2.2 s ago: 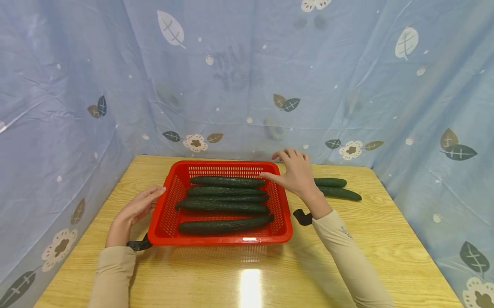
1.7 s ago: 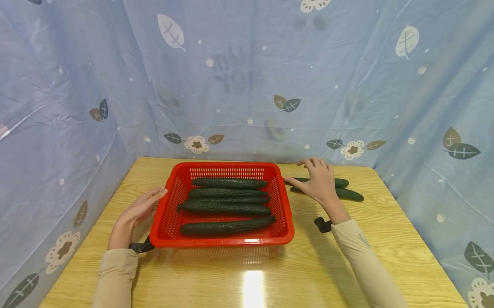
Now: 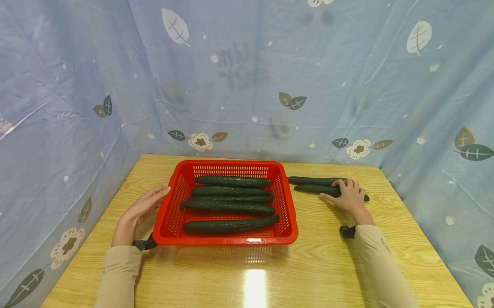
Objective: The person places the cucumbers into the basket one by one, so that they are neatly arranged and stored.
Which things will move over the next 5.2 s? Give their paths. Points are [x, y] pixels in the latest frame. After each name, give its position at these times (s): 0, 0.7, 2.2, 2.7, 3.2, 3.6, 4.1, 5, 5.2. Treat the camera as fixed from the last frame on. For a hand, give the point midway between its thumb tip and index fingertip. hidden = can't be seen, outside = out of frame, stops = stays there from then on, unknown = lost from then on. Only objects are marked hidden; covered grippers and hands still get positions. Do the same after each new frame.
long dark green cucumber: [332, 191] [333, 191] [335, 192] [336, 181] [331, 173] [324, 167] [309, 162] [269, 163] [262, 164]
right hand: [330, 192] [330, 193] [327, 190] [327, 181] [323, 172] [316, 168] [300, 163] [261, 167] [254, 166]

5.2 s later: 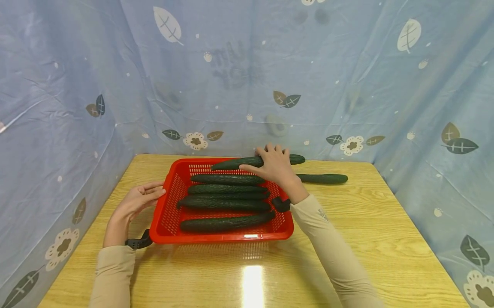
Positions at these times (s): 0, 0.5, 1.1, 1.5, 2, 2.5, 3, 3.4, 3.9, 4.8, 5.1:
long dark green cucumber: [258, 162] [242, 167] [231, 172] [227, 176] [224, 181] [226, 188] stops
right hand: [250, 164] [234, 166] [222, 167] [219, 173] [216, 180] [219, 183] [222, 189] [224, 188] [224, 185] [243, 170] [252, 168]

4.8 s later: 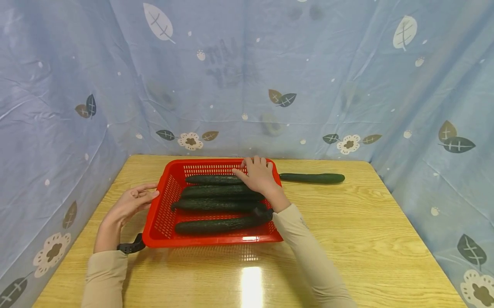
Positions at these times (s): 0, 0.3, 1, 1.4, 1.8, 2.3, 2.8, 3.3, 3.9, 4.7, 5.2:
long dark green cucumber: [312, 178] [312, 178] [312, 178] [312, 178] [312, 178] [312, 178] [313, 177] [313, 178] [315, 174] [319, 167] [316, 164]
right hand: [239, 172] [248, 169] [275, 165] [289, 170] [299, 172] [307, 176] [311, 178] [311, 179] [314, 174] [317, 165] [314, 162]

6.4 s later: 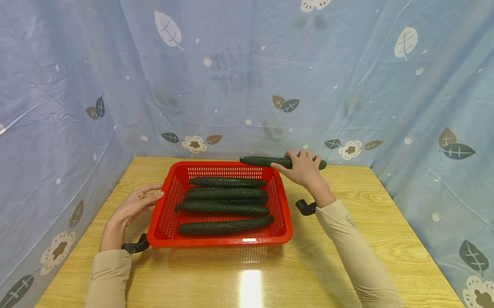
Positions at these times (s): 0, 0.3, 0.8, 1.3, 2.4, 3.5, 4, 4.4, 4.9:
long dark green cucumber: [283, 163] [271, 163] [254, 168] [242, 172] [230, 186] [227, 194] [227, 195] [228, 196] [227, 201]
right hand: [281, 162] [268, 163] [252, 166] [240, 169] [226, 181] [225, 193] [227, 194] [227, 199] [230, 203]

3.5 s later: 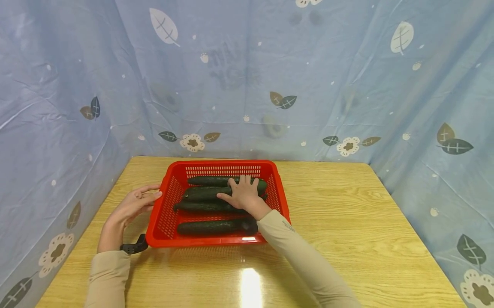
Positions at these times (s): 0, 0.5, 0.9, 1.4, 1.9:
right hand: [224, 191] [225, 192] [226, 197] [229, 200] [233, 199]

